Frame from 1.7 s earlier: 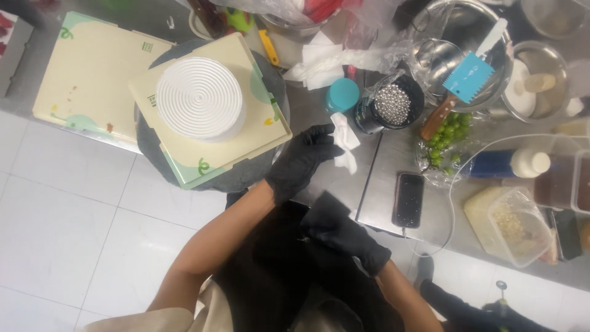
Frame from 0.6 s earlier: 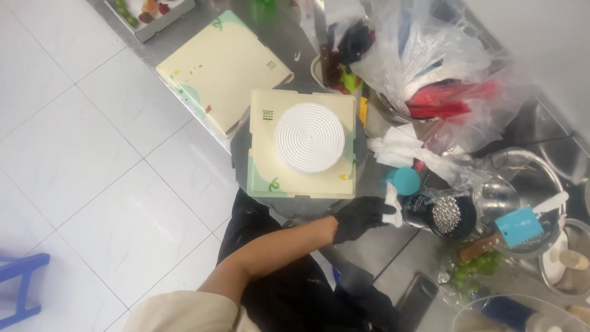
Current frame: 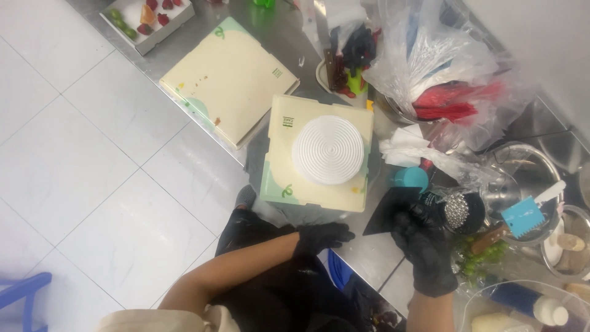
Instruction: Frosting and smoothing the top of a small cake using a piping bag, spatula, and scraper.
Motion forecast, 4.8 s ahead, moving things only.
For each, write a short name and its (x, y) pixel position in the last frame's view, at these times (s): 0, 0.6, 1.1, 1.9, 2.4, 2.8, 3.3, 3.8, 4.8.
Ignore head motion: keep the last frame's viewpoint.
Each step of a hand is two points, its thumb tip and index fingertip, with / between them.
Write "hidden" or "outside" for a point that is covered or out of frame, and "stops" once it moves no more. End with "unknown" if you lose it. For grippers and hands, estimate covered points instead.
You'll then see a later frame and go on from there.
black rectangular scraper: (391, 209) (348, 196) (335, 188) (332, 181) (334, 184) (337, 186) (337, 190) (378, 188) (346, 184)
white frosted cake on square board: (327, 150) (332, 156) (334, 161) (324, 157) (321, 163) (320, 157) (319, 170) (320, 144) (331, 142)
turntable with gray mat: (315, 159) (317, 160) (322, 163) (312, 159) (311, 164) (309, 158) (309, 168) (310, 148) (320, 145)
left hand: (340, 237)/(351, 230) (251, 185)/(261, 170) (255, 154)/(273, 160) (228, 131)/(259, 141) (234, 143)/(260, 151) (231, 144)/(253, 153) (243, 162)/(261, 167) (230, 101)/(264, 122) (260, 147)/(269, 147)
right hand: (400, 224)/(405, 205) (366, 202)/(367, 195) (344, 190)/(348, 194) (343, 181)/(346, 184) (343, 186)/(347, 187) (346, 187)/(351, 190) (348, 191)/(353, 194) (378, 201)/(391, 191) (340, 203)/(345, 192)

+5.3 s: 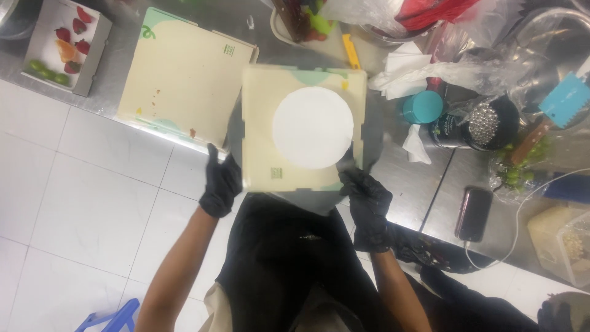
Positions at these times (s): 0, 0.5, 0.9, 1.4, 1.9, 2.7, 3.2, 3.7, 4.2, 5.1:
black rectangular scraper: (347, 161) (349, 163) (346, 161) (347, 164) (348, 159) (412, 197) (298, 159) (316, 146) (326, 141) (325, 140)
white frosted cake on square board: (312, 128) (317, 130) (313, 126) (316, 130) (315, 127) (318, 135) (318, 129) (325, 141) (327, 142) (319, 146)
turntable with gray mat: (303, 135) (306, 133) (303, 131) (305, 132) (303, 133) (303, 139) (311, 145) (313, 143) (311, 144) (303, 146)
left hand: (230, 154)/(253, 148) (215, 139)/(245, 135) (222, 145)/(257, 145) (235, 149)/(252, 143) (231, 153)/(253, 156) (223, 164)/(254, 170) (224, 165)/(245, 178) (219, 167)/(253, 168) (215, 167)/(242, 169) (195, 164)/(236, 165)
right hand: (346, 181)/(347, 169) (347, 182)/(350, 173) (343, 181)/(346, 171) (345, 184)/(346, 176) (347, 180)/(349, 171) (444, 176)/(453, 148) (314, 161)/(309, 146) (338, 146)/(332, 130) (344, 144)/(340, 128) (338, 144)/(336, 130)

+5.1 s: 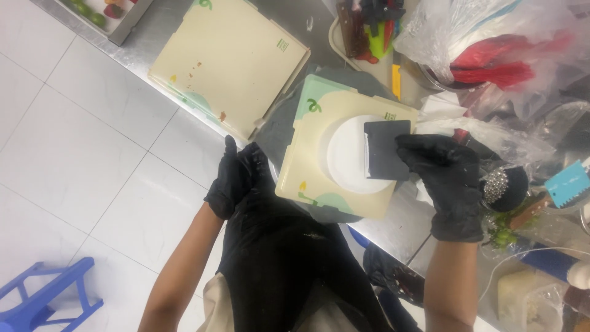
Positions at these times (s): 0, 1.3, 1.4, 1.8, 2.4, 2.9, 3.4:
black rectangular scraper: (387, 149) (381, 150) (356, 165) (365, 157) (520, 160) (424, 111) (405, 88)
left hand: (231, 136)/(268, 148) (256, 158)/(278, 169) (256, 157)/(283, 168) (244, 151)/(278, 157) (245, 155)/(278, 165) (237, 153)/(273, 156) (239, 197)/(272, 190)
right hand: (397, 157)/(399, 142) (394, 157)/(394, 142) (378, 168)/(377, 152) (384, 161)/(384, 145) (518, 172)/(523, 161) (432, 128)/(435, 110) (449, 110)/(440, 115)

